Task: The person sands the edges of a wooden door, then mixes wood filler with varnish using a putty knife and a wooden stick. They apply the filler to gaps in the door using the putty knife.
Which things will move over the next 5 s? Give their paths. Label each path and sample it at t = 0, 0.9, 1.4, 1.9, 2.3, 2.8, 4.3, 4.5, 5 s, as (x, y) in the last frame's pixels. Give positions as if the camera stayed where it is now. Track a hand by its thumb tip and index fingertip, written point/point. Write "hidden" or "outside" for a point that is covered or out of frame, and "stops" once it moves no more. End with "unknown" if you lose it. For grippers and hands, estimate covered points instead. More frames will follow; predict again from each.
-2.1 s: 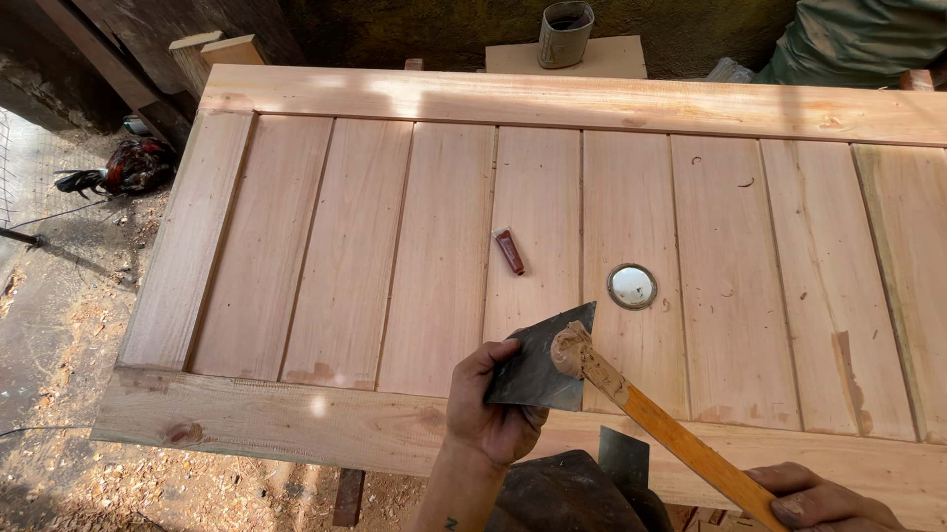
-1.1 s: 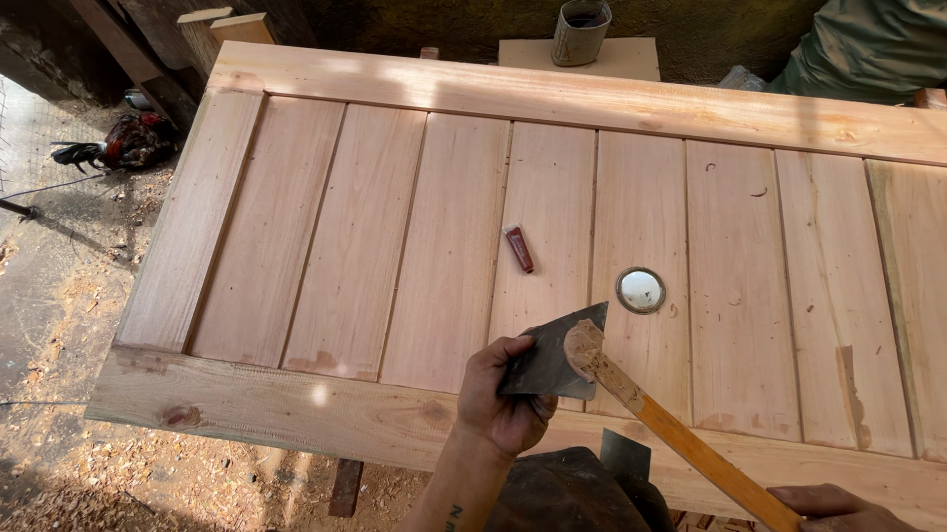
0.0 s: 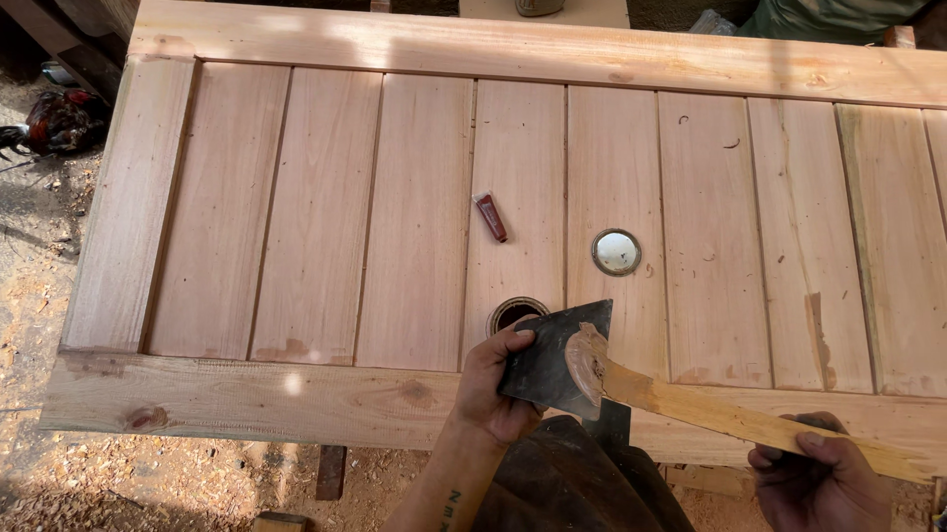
metal putty scraper with filler: (559, 361) (436, 340) (395, 362) (409, 410) (407, 397) (444, 319) (438, 321) (444, 332) (533, 336)
wooden stirring stick: (762, 426) (684, 381) (594, 331) (581, 325) (581, 325) (591, 324) (630, 316) (654, 332) (694, 373)
left hand: (527, 333)/(545, 328) (417, 331)/(440, 312) (373, 364)/(379, 338) (405, 421)/(395, 411) (399, 409)/(393, 397) (426, 334)/(437, 314) (417, 323)/(421, 306) (421, 328)/(425, 308) (503, 322)/(529, 301)
right hand: (813, 441)/(804, 437) (710, 384)/(718, 376) (588, 334)/(588, 323) (452, 237)/(478, 211) (481, 240)/(494, 209) (584, 339)/(586, 327) (646, 317)/(638, 314) (691, 335)/(673, 327) (786, 431)/(789, 414)

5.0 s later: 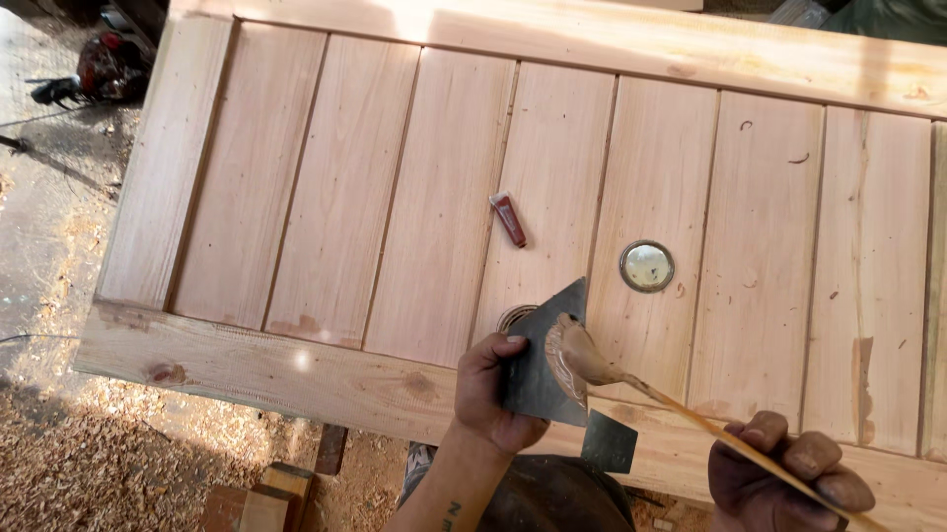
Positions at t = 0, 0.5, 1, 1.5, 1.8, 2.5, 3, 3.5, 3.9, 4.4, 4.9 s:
metal putty scraper with filler: (546, 361) (551, 373) (560, 372) (539, 366) (491, 351) (478, 358) (435, 386) stops
dark metal putty scraper: (608, 443) (608, 443) (608, 443) (608, 443) (608, 443) (608, 443) (608, 443) (608, 443) (608, 443) (608, 442) (655, 467)
wooden stirring stick: (718, 433) (670, 445) (718, 438) (667, 454) (740, 478) (617, 349) stops
small red hardener tube: (507, 220) (507, 220) (507, 220) (507, 220) (507, 220) (507, 220) (506, 222) (644, 312) (609, 465) (556, 456) (522, 438)
left hand: (516, 339)/(547, 321) (521, 347)/(558, 337) (529, 349)/(560, 343) (511, 344)/(534, 335) (469, 337)/(489, 322) (467, 355)/(465, 339) (431, 397)/(429, 390) (441, 411)/(415, 415) (588, 470)/(590, 444) (558, 472)/(578, 444) (533, 458)/(542, 428)
right hand: (814, 508)/(822, 494) (792, 510)/(773, 498) (818, 515)/(797, 501) (832, 522)/(810, 505) (822, 524)/(805, 501) (606, 376)/(610, 350) (482, 238)/(509, 215) (637, 308)/(654, 310) (602, 467)/(611, 452) (567, 447)/(621, 405) (620, 459)/(726, 475)

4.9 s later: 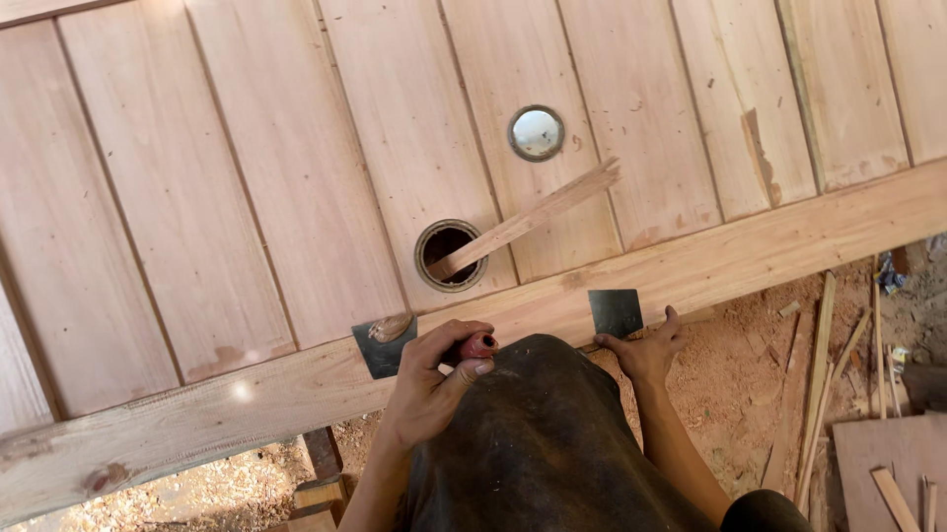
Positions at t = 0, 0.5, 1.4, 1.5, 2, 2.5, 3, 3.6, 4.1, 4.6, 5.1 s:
dark metal putty scraper: (616, 312) (619, 310) (658, 327) (666, 312) (666, 339) (657, 366) (648, 368) (644, 366) (640, 363) (633, 364) (650, 340)
small red hardener tube: (475, 347) (512, 352) (522, 333) (530, 332) (544, 352) (547, 359) (545, 359) (547, 354) (545, 342) (544, 333) (460, 326)
left hand: (490, 359)/(487, 329) (519, 358)/(526, 335) (519, 331)/(529, 329) (527, 326)/(537, 326) (549, 342)/(548, 340) (554, 352)/(555, 344) (555, 352)/(551, 343) (554, 344)/(550, 343) (543, 331)/(544, 340) (532, 333)/(534, 334) (457, 316)/(463, 317)
right hand: (581, 321)/(674, 287) (591, 305)/(660, 288) (646, 318)/(650, 314) (659, 306)/(663, 293) (666, 346)/(678, 270) (647, 372)/(657, 283) (636, 376)/(650, 282) (631, 369)/(652, 282) (627, 359)/(655, 274) (616, 355)/(638, 281) (642, 336)/(660, 285)

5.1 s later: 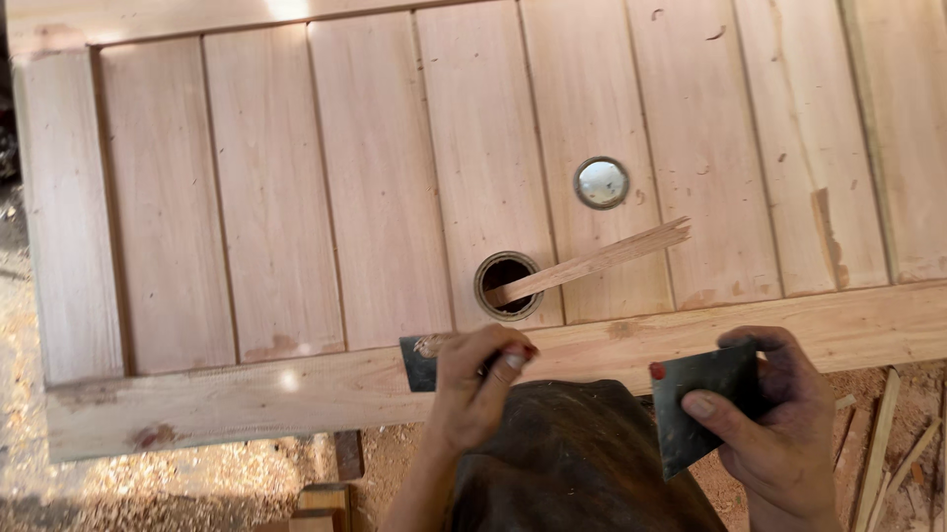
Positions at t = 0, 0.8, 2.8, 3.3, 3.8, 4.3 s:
metal putty scraper with filler: (422, 361) (422, 361) (461, 355) (465, 387) (401, 424) (451, 395)
dark metal putty scraper: (703, 403) (630, 395) hidden (635, 375) (593, 356) (556, 403)
small red hardener tube: (519, 355) (347, 392) (341, 383) stops
left hand: (516, 345)/(521, 347) (439, 380)/(390, 328) (453, 371)/(434, 312) (472, 387)/(458, 367) (377, 438)/(371, 394) (417, 389)/(428, 345)
right hand: (698, 397)/(723, 349) (642, 395)/(652, 371) unknown

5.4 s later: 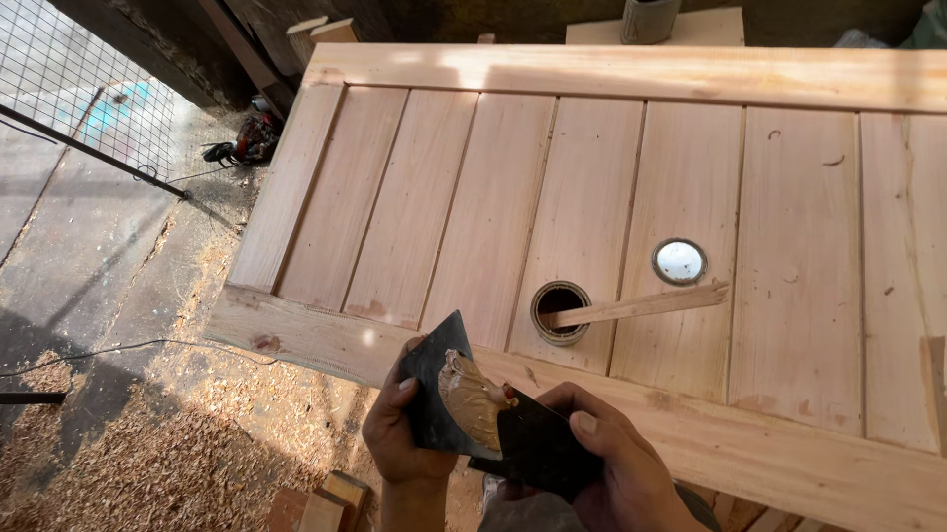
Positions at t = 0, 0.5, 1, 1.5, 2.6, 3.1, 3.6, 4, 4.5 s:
metal putty scraper with filler: (448, 392) (481, 363) (494, 372) (510, 360) (502, 368) (511, 357) (412, 416) (387, 445) (363, 402)
dark metal putty scraper: (536, 445) (572, 424) (565, 389) (607, 396) (555, 387) (598, 384) (574, 404) (543, 381) (546, 400)
left hand: (408, 383)/(424, 338) (432, 362)/(450, 321) (458, 362)/(469, 342) (475, 354)/(482, 322) (466, 357)/(473, 328) (471, 367)/(466, 337) (376, 433)/(370, 388) (355, 468)/(364, 421) (336, 413)/(355, 382)
right hand: (587, 412)/(536, 408) (579, 454)/(561, 392) (554, 442)/(549, 407) (637, 366)/(609, 359) (554, 425)/(546, 387) (622, 377)/(611, 361) (562, 409)/(563, 396) (535, 384)/(539, 365) (538, 397)/(543, 392)

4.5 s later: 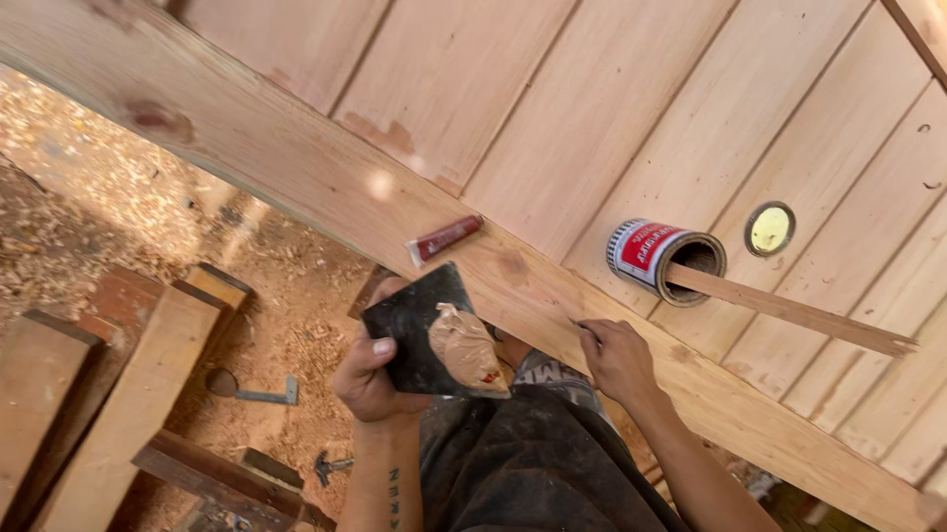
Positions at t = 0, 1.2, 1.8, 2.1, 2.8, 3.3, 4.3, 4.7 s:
metal putty scraper with filler: (434, 337) (606, 400) (568, 436) (539, 373) (470, 403) (372, 471) (361, 422) (362, 428)
dark metal putty scraper: (586, 330) (806, 445) (713, 415) (688, 427) (596, 428) (523, 500) outside (462, 444)
left hand: (385, 344)/(413, 294) (566, 392)/(595, 327) (511, 426)/(546, 370) (495, 378)/(510, 322) (426, 427)/(426, 333) (355, 500)/(340, 445) (352, 456)/(332, 425) (347, 452)/(324, 452)
right hand: (582, 325)/(580, 316) (813, 430)/(835, 393) (681, 392)/(722, 329) (648, 405)/(670, 344) (642, 487)/(567, 452) (543, 519)/(479, 502) outside (518, 508)/(429, 506)

